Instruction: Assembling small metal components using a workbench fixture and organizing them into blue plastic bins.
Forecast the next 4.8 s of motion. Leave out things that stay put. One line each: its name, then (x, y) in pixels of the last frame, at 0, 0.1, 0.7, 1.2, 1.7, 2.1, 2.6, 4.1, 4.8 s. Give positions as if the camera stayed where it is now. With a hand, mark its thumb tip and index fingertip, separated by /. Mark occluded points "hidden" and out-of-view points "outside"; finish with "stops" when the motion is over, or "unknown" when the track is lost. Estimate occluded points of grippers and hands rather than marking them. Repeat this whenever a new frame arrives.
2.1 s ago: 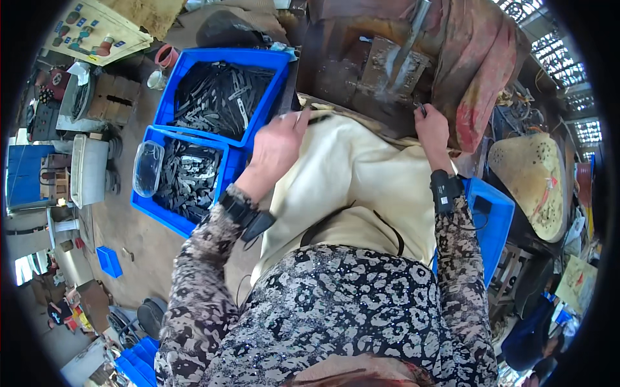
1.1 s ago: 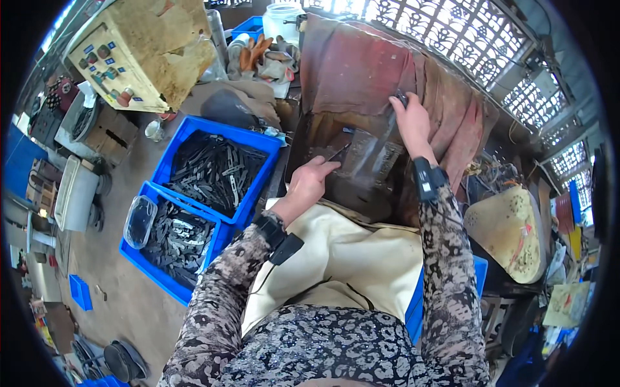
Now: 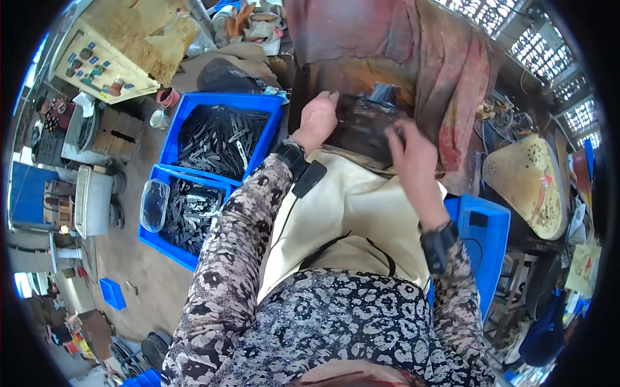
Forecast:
hinged metal fixture with lever handle: (373, 118) (385, 126) (383, 137) (384, 138) (386, 139) (386, 139) (383, 137) (379, 103) (379, 103)
bunch of dark metal blanks with shiny tips: (398, 133) (391, 165) (385, 191) (404, 132) (402, 171) (382, 202) (386, 203) (419, 82) (418, 132)
flat dark metal blank: hidden hidden hidden (375, 126) (363, 105) (368, 120) hidden hidden hidden
left hand: (329, 110)/(338, 99) (336, 108)/(343, 100) (339, 124)/(335, 124) (371, 148)/(378, 140) (343, 115)/(354, 105) (346, 122)/(360, 118) (349, 122)/(360, 119) (241, 157)/(240, 161) (334, 109)/(337, 93)
right hand: (390, 131)/(398, 125) (386, 165)/(393, 153) (376, 194)/(380, 186) (403, 120)/(398, 119) (392, 173)/(391, 165) (368, 208)/(376, 190) (376, 201)/(384, 190) (407, 81)/(414, 77) (413, 141)/(416, 144)

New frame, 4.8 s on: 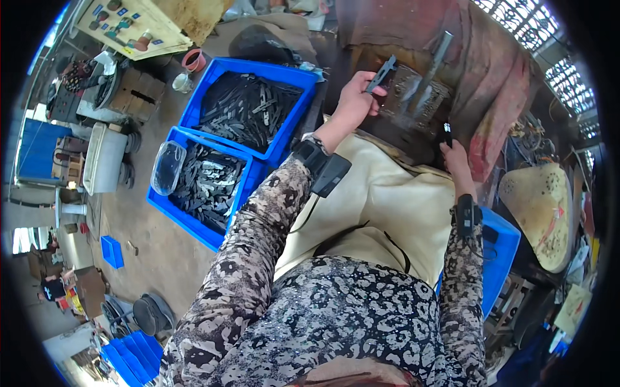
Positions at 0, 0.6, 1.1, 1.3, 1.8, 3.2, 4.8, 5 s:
bunch of dark metal blanks with shiny tips: (449, 135) (446, 130) (442, 129) (444, 131) (442, 131) (466, 58) (440, 24) (440, 25)
flat dark metal blank: (381, 74) (380, 92) (378, 86) (382, 86) (383, 87) (379, 91) stops
left hand: (373, 95)/(377, 80) (369, 103)/(382, 97) (368, 102)/(377, 99) (371, 101)/(379, 100) (371, 106)/(378, 103) (372, 111)/(377, 107) stops
right hand: (443, 143)/(445, 146) (438, 138)/(439, 142) (435, 138)/(438, 142) (436, 138)/(440, 143) (436, 138)/(440, 140) (455, 60)/(464, 65) (438, 30)/(447, 35) (438, 30)/(447, 34)

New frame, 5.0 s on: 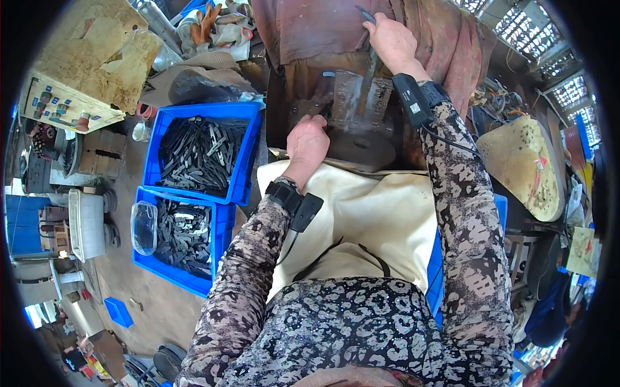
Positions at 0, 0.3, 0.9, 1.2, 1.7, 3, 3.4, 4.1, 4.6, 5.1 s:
hinged metal fixture with lever handle: (362, 101) (362, 101) (364, 103) (357, 126) (364, 140) (365, 141) (366, 140) (351, 115) (360, 90) (357, 83)
bunch of dark metal blanks with shiny tips: (368, 16) (366, 17) (369, 17) (383, 137) (362, 209) (377, 212) (367, 215) (383, 143) (382, 12) (397, 39)
flat dark metal blank: (321, 106) (321, 106) (324, 104) (320, 85) (334, 109) (340, 111) (352, 119) hidden hidden hidden
left hand: (317, 130)/(323, 126) (317, 131)/(323, 126) (316, 124)/(323, 119) (312, 110)/(320, 102) (324, 125)/(323, 125) (324, 120)/(335, 109) (329, 122)/(347, 117) (303, 122)/(311, 112) (316, 120)/(317, 119) (305, 116)/(309, 107)
right hand: (366, 23)/(378, 24) (365, 23)/(377, 24) (367, 24)/(379, 26) (375, 133)/(381, 125) (363, 211)/(365, 203) (363, 219)/(365, 201) (361, 219)/(363, 201) (372, 141)/(379, 124) (371, 19)/(378, 19) (383, 50)/(388, 54)

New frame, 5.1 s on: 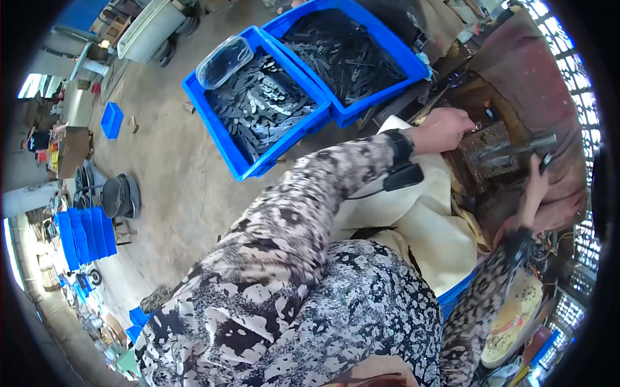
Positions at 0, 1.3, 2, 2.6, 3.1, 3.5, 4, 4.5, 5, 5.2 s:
hinged metal fixture with lever handle: (489, 153) (489, 153) (489, 153) (489, 153) (491, 166) stops
bunch of dark metal blanks with shiny tips: (545, 163) (501, 198) (506, 195) (500, 184) (553, 148) stops
flat dark metal blank: hidden (271, 84) (322, 66) (316, 70) (439, 112) (476, 143) (461, 116) (461, 115) (463, 124) (461, 123)
left hand: (455, 133)/(464, 131) (271, 70)/(271, 62) (327, 66)/(324, 61) (304, 80)/(311, 72) (429, 122)/(442, 98) (458, 151)/(473, 136) (441, 133)/(454, 127) (440, 131)/(454, 129) (442, 141)/(453, 136) (443, 142)/(452, 136)
right hand: (532, 156)/(530, 161) (498, 198)/(496, 203) (500, 192)/(500, 195) (496, 183)/(496, 187) (550, 144)/(557, 148) (550, 143)/(552, 149) (548, 143)/(550, 147) (547, 141)/(549, 146) (546, 140)/(549, 142) (546, 140)/(548, 141)

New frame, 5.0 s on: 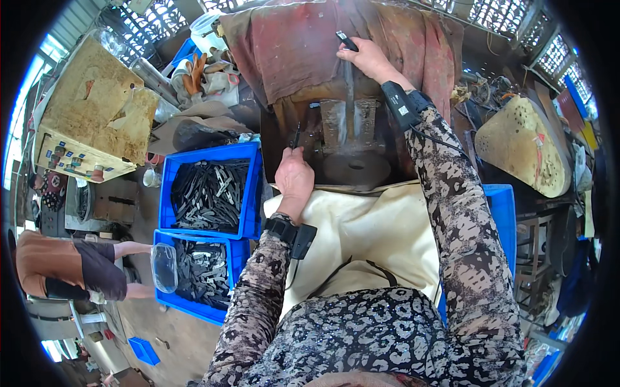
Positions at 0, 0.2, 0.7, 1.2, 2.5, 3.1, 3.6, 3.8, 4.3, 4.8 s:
hinged metal fixture with lever handle: (349, 123) (346, 125) (348, 123) (349, 126) (350, 126) (362, 155) (360, 166) stops
bunch of dark metal blanks with shiny tips: (348, 42) (346, 43) (343, 43) (345, 43) (342, 42) (370, 203) (381, 197) (384, 169) (381, 181) (369, 233)
flat dark metal blank: (296, 136) (295, 138) (298, 139) (300, 138) (296, 139) (314, 119) (330, 143) (340, 138) (316, 132) (343, 144)
left hand: (300, 163)/(302, 151) (301, 164)/(301, 152) (303, 164)/(303, 154) (303, 161)/(304, 153) (304, 162)/(302, 154) (310, 141)/(312, 135) (315, 156)/(311, 160) (328, 162)/(327, 168) (309, 156)/(319, 132) (321, 152)/(336, 143)
right hand: (337, 53)/(343, 49) (336, 54)/(340, 51) (336, 53)/(344, 49) (339, 51)/(346, 47) (337, 50)/(344, 46) (360, 207)/(366, 192) (372, 208)/(371, 204) (378, 159)/(373, 158) (370, 190)/(370, 183) (359, 242)/(361, 222)

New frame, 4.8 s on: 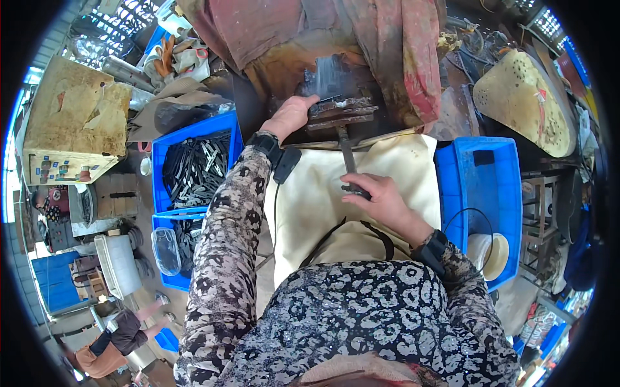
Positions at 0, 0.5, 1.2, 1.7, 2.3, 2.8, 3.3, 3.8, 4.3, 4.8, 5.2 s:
hinged metal fixture with lever handle: (341, 116) (338, 116) (322, 81) (325, 78) stops
bunch of dark metal blanks with shiny tips: (356, 191) (348, 194) (328, 35) outside (372, 68) (380, 93) (374, 94) (377, 93) (389, 87) (415, 135) (484, 192)
flat dark metal blank: hidden hidden hidden hidden hidden (199, 181) (253, 95) (271, 101) (313, 99) (415, 92) (322, 74)
left hand: (303, 110)/(318, 99) (303, 110)/(318, 103) (219, 160)/(218, 151) (225, 186)/(221, 188) (216, 181)/(212, 184) (203, 186)/(202, 174) (264, 118)/(265, 102) (272, 121)/(275, 114) (306, 110)/(311, 103) (412, 127)/(415, 125) (326, 91)/(328, 86)
right hand: (346, 201)/(346, 180) (352, 192)/(346, 179) (315, 45)/(324, 29) (303, 10)/(316, 6) (357, 72)/(368, 65) (372, 94)/(380, 90) (366, 96)/(376, 93) (370, 105)/(373, 106) (386, 104)/(378, 103) (417, 158)/(412, 148) (484, 201)/(484, 201)

